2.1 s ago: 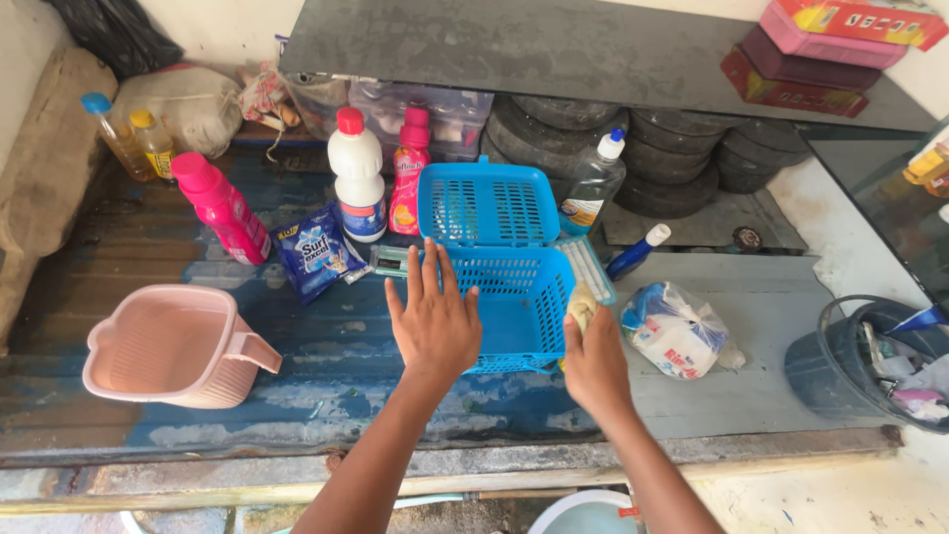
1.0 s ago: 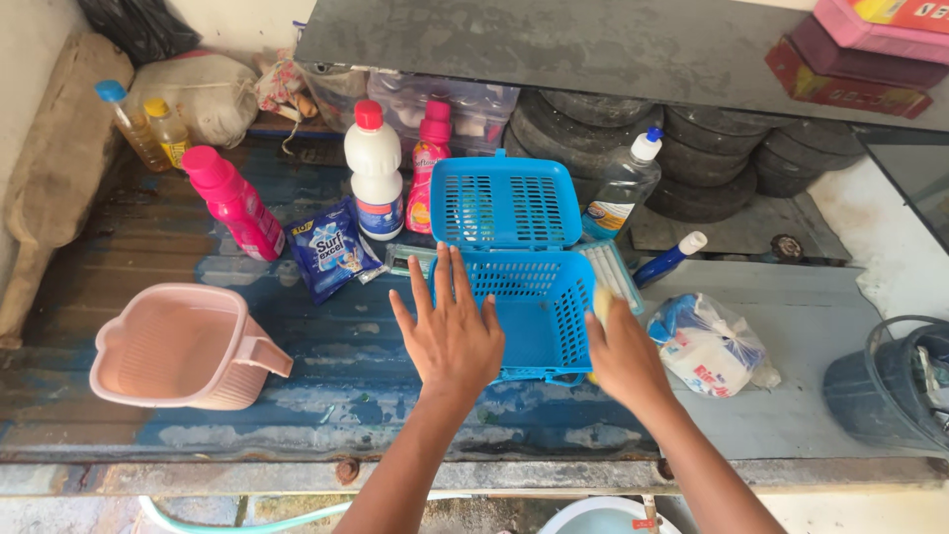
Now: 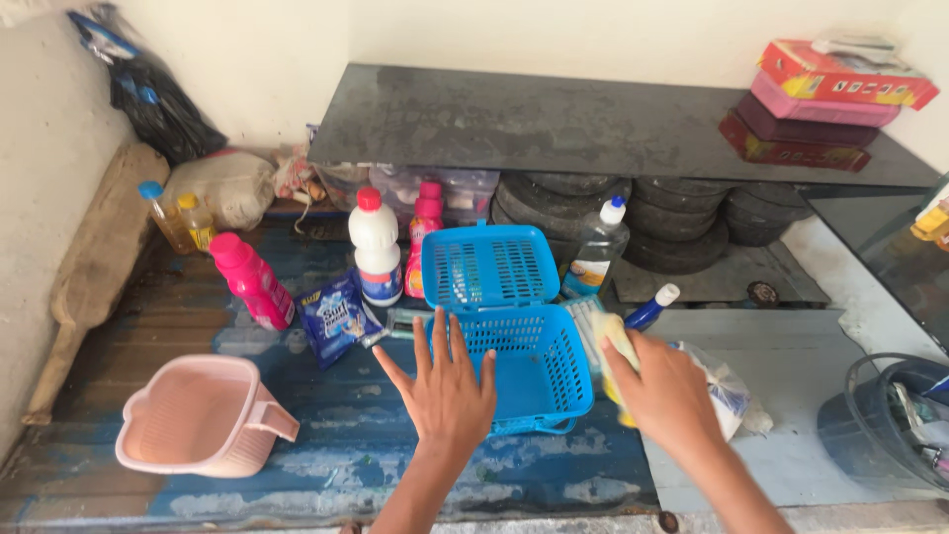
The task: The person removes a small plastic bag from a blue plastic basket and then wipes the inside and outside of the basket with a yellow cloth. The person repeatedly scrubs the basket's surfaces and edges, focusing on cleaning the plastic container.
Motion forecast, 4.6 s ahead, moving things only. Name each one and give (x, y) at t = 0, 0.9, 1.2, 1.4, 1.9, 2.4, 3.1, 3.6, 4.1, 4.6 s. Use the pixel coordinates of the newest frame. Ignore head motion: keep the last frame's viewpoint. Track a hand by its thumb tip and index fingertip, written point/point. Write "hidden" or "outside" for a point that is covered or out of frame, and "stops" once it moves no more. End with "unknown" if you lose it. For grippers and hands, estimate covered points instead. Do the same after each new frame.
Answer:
yellow cloth: (615, 344) (458, 352) (443, 389) (448, 374) (463, 333) (508, 346) (480, 360) (469, 352) (541, 384) (550, 403)
blue plastic basket with hinged lid: (501, 334) (499, 328) (492, 328) (488, 328) (478, 329) (470, 322) (468, 330) (476, 330) (494, 336) (486, 338)
left hand: (489, 352)/(449, 311) (445, 352)/(444, 354) (437, 375)/(450, 376) (436, 352)/(437, 352) (444, 336)/(451, 329) (465, 336)/(483, 314) (400, 347)/(394, 295) (412, 367)/(405, 303) (420, 369)/(412, 304) (427, 366)/(412, 316)
right hand: (606, 354)/(624, 364) (567, 391)/(583, 324) (562, 386)/(578, 319) (560, 387)/(574, 319) (555, 378)/(569, 316) (506, 336)/(512, 324) (491, 354)/(499, 351) (493, 348)/(498, 348) (545, 391)/(561, 364) (581, 387)/(572, 392)

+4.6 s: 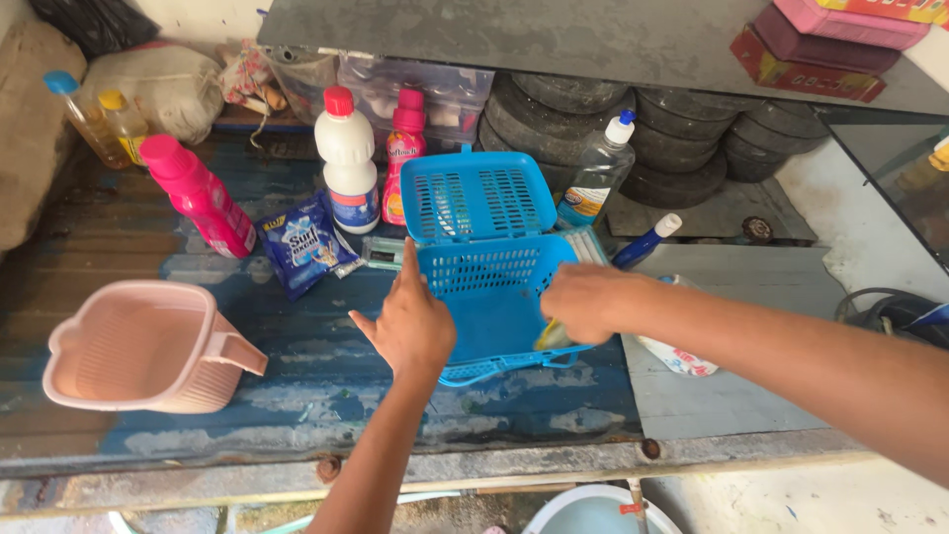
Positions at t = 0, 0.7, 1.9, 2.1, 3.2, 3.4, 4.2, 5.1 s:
yellow cloth: (553, 335) (543, 334) (439, 313) (442, 321) (583, 239) (600, 275) (636, 334) (573, 351)
blue plastic basket with hinged lid: (489, 267) (500, 263) (491, 251) (493, 259) (508, 265) (510, 267) (518, 269) (505, 273)
left hand: (424, 296)/(406, 241) (429, 263)/(424, 236) (399, 243)/(422, 244) (412, 246)/(426, 248) (535, 305)/(493, 232) (539, 303)/(496, 229) (519, 289)/(500, 233) (463, 304)/(474, 240)
right hand: (587, 320)/(575, 325) (546, 352)/(560, 343) (438, 307)/(429, 317) (446, 316)/(436, 322) (565, 265)/(587, 246) (580, 290)/(596, 275) (638, 306)/(634, 341) (594, 379)/(574, 340)

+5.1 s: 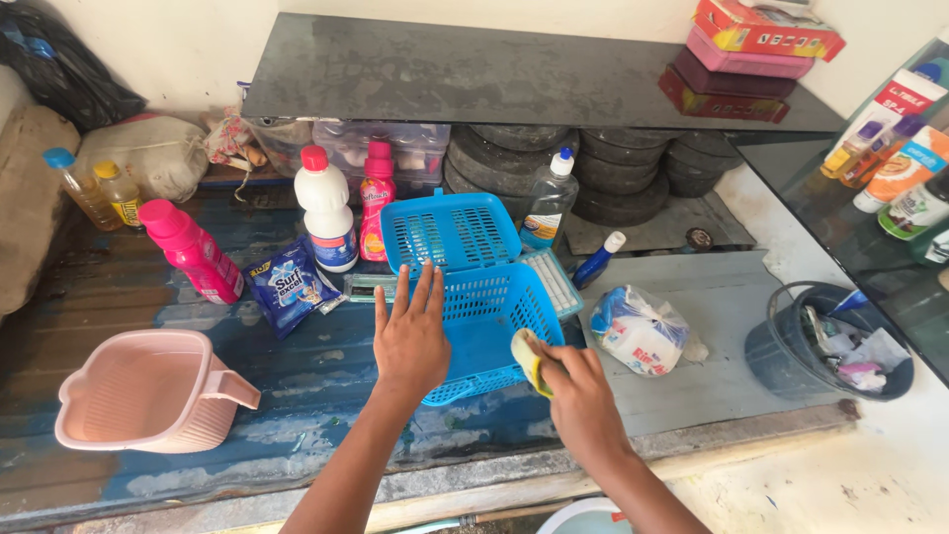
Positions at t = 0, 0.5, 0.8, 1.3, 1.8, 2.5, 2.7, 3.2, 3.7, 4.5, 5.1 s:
yellow cloth: (531, 360) (544, 359) (590, 316) (513, 263) (482, 268) (519, 273) (520, 269) (511, 269) (504, 180) (460, 172) (444, 199)
left hand: (430, 329)/(436, 270) (430, 329)/(439, 272) (429, 330)/(436, 271) (425, 329)/(429, 269) (437, 333)/(445, 262) (454, 320)/(444, 266) (443, 269)/(395, 256) (393, 210)/(398, 238) (389, 197)/(411, 205) (381, 203)/(408, 209) (376, 206)/(391, 211)
right hand: (553, 384)/(531, 350) (581, 379)/(548, 355) (599, 334)/(598, 307) (520, 276)/(516, 250) (514, 286)/(480, 253) (546, 302)/(521, 255) (546, 302)/(520, 253) (539, 295)/(508, 253) (533, 213)/(503, 182) (469, 198)/(465, 170) (472, 231)/(448, 197)

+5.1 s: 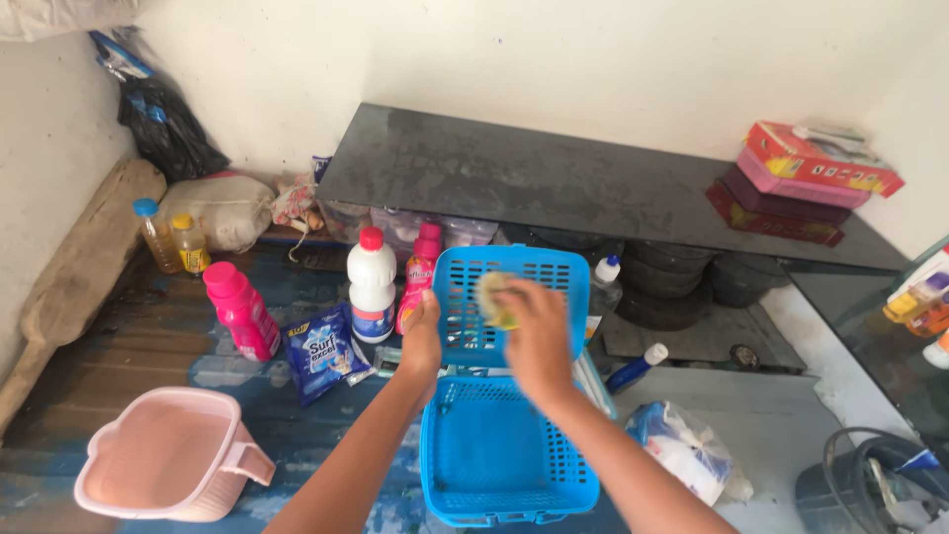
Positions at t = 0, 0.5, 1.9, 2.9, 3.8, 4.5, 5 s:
yellow cloth: (497, 300) (547, 276) (513, 397) (470, 377) (478, 376) (523, 373) (514, 384)
blue plastic basket with hinged lid: (509, 383) (505, 387) (481, 377) (499, 388) (498, 388) (495, 388) (489, 392)
left hand: (428, 293)/(439, 295) (420, 295)/(434, 297) (442, 327)/(412, 294) (447, 394)/(438, 345) (438, 412)/(440, 349) (428, 408)/(440, 354) (428, 408)/(441, 353)
right hand: (520, 334)/(502, 299) (567, 310)/(549, 271) (540, 426)/(515, 396) (491, 386)/(476, 370) (499, 391)/(484, 366) (541, 382)/(522, 352) (528, 380)/(527, 366)

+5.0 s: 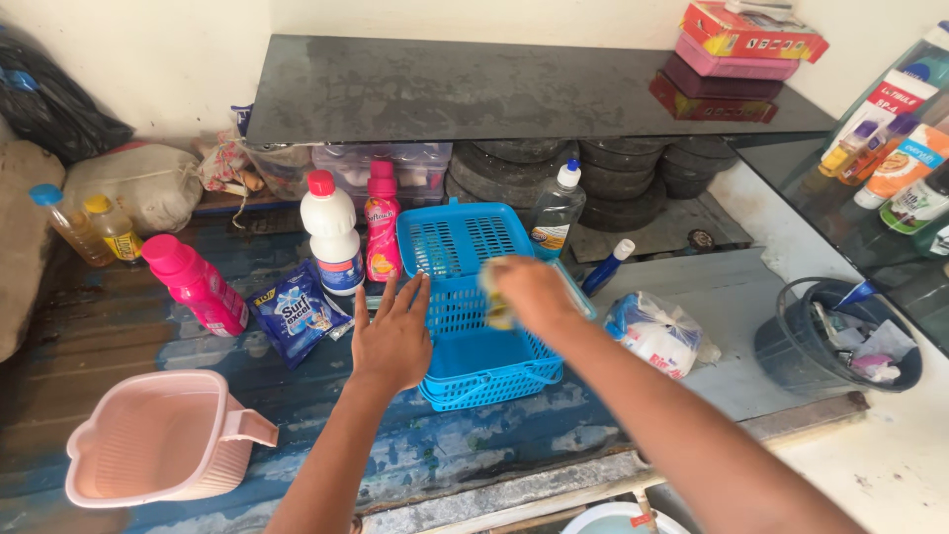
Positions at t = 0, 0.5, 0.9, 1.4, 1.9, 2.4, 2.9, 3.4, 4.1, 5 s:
yellow cloth: (497, 294) (535, 281) (561, 308) (478, 379) (484, 385) (570, 367) (595, 358) (591, 327) (553, 271) (565, 282)
blue plastic basket with hinged lid: (476, 304) (475, 304) (479, 307) (486, 303) (487, 304) (499, 302) (498, 298) stops
left hand: (420, 330)/(422, 276) (418, 343)/(419, 282) (465, 322)/(438, 278) (453, 321)/(438, 275) (454, 330)/(441, 276) (454, 335)/(453, 273) (455, 333)/(449, 272) (457, 334)/(454, 272) (461, 339)/(458, 274) (470, 324)/(457, 273)
right hand: (509, 287)/(506, 274) (544, 276)/(543, 254) (570, 307)/(565, 285) (489, 383)/(480, 372) (503, 393)/(491, 382) (490, 387)/(504, 390) (516, 377)/(524, 380) (611, 329)/(604, 325) (556, 270)/(565, 250) (564, 296)/(581, 288)

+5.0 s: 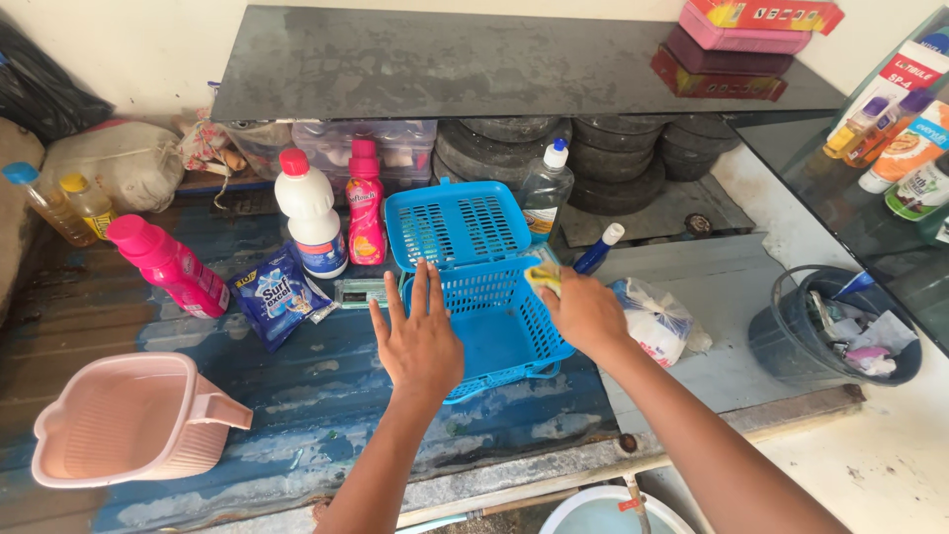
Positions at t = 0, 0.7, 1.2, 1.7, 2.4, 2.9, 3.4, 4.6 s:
yellow cloth: (544, 276) (541, 294) (472, 284) hidden hidden hidden (428, 336) (515, 298)
left hand: (441, 319)/(428, 266) (483, 308)/(447, 253) (476, 301)/(462, 259) (494, 312)/(494, 311) (494, 321)/(509, 318) (468, 314)/(468, 317) (450, 317)/(453, 319) (499, 331)/(489, 286)
right hand: (542, 291)/(561, 282) (532, 285)/(539, 282) (538, 290)/(560, 257) (532, 312)/(562, 263) (523, 317)/(564, 267) (518, 298)/(565, 266) (522, 295)/(563, 266) (507, 297)/(506, 267)

